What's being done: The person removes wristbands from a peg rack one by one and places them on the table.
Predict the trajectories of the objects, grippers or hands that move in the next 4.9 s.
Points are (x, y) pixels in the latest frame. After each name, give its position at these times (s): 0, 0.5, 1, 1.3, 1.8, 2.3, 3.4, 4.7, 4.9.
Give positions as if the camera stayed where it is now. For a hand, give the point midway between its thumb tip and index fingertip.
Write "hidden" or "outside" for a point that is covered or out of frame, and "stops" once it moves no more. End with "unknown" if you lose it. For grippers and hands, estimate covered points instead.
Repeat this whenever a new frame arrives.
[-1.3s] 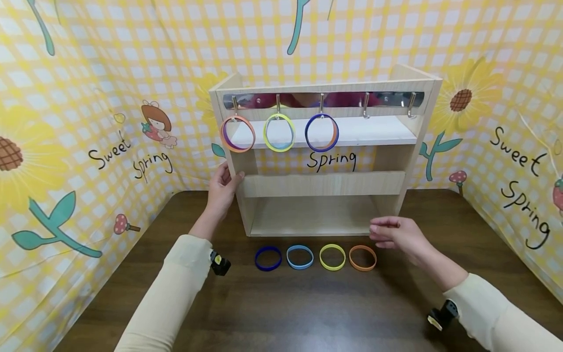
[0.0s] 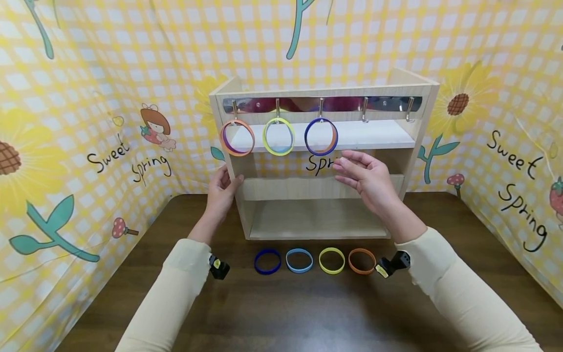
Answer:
dark blue wristband: (321, 137) (321, 137) (321, 136) (320, 135) (325, 134) (329, 160) (359, 212) (388, 243) (392, 249)
right hand: (331, 157) (323, 149) (321, 146) (322, 144) (327, 142) (332, 162) (362, 210) (388, 240) (391, 245)

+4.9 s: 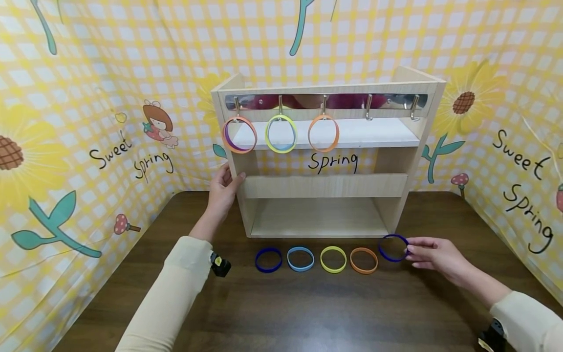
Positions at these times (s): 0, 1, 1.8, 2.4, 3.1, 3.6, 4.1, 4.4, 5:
dark blue wristband: (394, 248) (396, 260) (396, 260) (394, 265) stops
right hand: (393, 245) (395, 254) (395, 254) (397, 244) (372, 218) (347, 197) (334, 172) (332, 159) (323, 146)

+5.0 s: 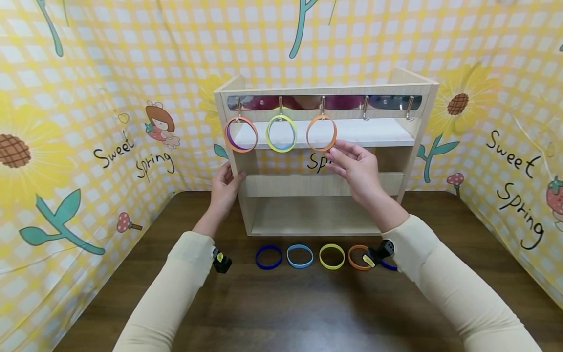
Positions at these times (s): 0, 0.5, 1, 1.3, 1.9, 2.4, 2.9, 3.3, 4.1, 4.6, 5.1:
orange wristband: (322, 133) (322, 133) (320, 131) (322, 130) (306, 183) (283, 235) (271, 266) (265, 283) (265, 287) stops
right hand: (322, 146) (322, 143) (325, 137) (327, 135) (311, 179) (287, 228) (275, 257) (269, 273) (266, 279) stops

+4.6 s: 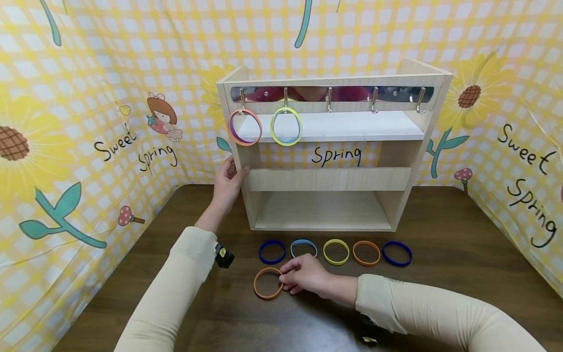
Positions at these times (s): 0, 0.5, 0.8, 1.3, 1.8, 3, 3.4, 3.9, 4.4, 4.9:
yellow wristband: (286, 126) (286, 126) (286, 126) (286, 126) (286, 126) (286, 126) (287, 127) (287, 124) (284, 126) (281, 158)
right hand: (270, 275) (270, 276) (270, 271) (269, 233) (279, 183) (281, 143) (283, 142) (288, 136) (287, 138) (286, 163)

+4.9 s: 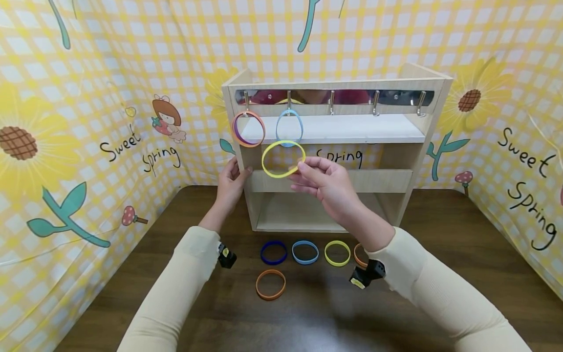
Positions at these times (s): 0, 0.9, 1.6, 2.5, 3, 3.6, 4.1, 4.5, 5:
yellow wristband: (284, 159) (295, 225) (298, 261) (302, 280) stops
right hand: (289, 165) (298, 222) (302, 256) (304, 272) (303, 275) (303, 274) (303, 274) (305, 252) (297, 215)

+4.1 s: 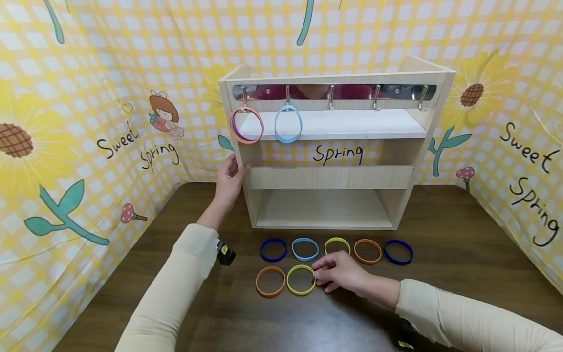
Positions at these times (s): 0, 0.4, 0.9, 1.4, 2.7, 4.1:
right hand: (303, 271) (304, 249) (297, 213) (291, 175) (286, 137) (291, 128)

